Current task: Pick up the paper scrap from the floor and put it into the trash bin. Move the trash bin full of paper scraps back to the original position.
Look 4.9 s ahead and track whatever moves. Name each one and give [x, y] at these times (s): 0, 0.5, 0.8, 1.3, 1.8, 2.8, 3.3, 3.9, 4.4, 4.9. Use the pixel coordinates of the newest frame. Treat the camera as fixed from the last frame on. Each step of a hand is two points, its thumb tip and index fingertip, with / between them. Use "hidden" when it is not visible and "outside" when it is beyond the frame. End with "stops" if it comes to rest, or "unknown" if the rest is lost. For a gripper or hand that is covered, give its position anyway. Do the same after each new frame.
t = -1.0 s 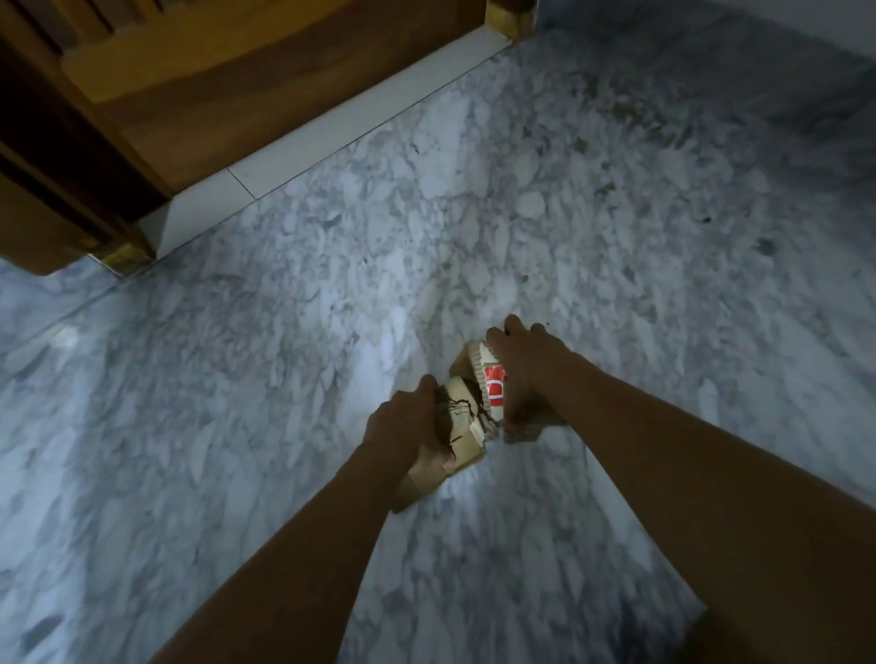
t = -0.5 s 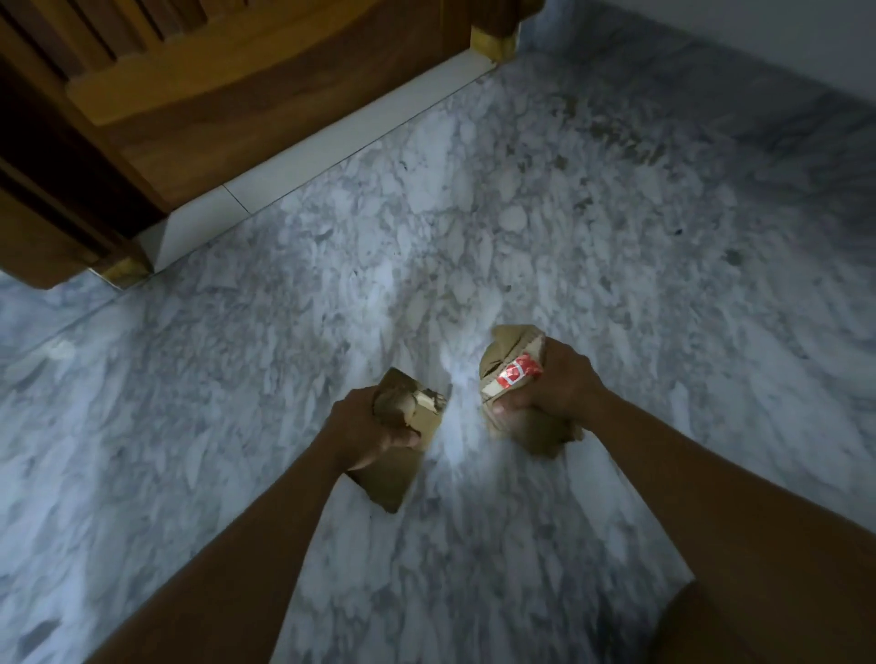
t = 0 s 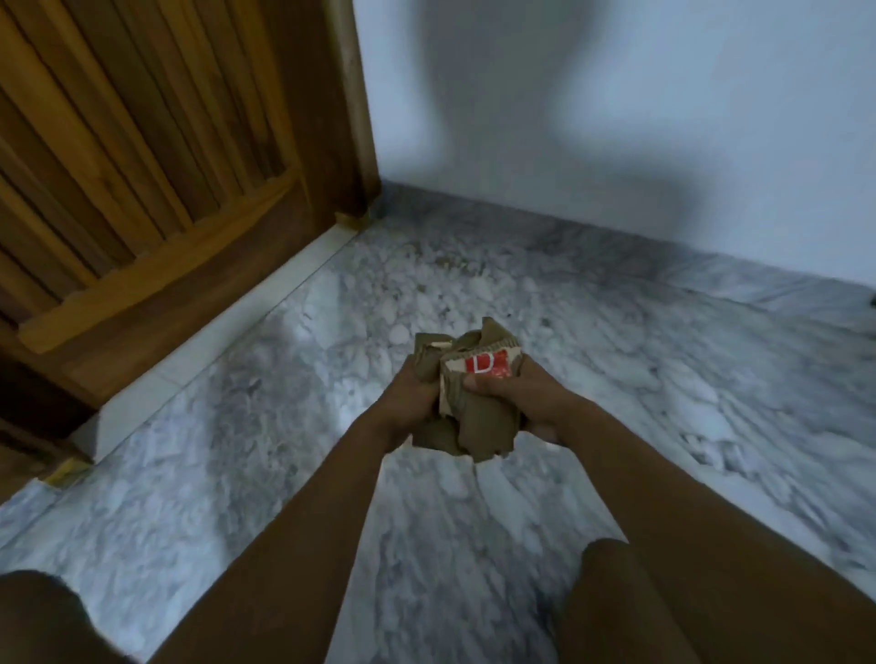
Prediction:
bunch of brown cardboard scraps: [468, 392] [867, 421] outside outside hidden outside stops
left hand: [467, 364]/[465, 368] [869, 337]/outside outside outside unknown
right hand: [463, 383]/[466, 358] outside outside outside unknown

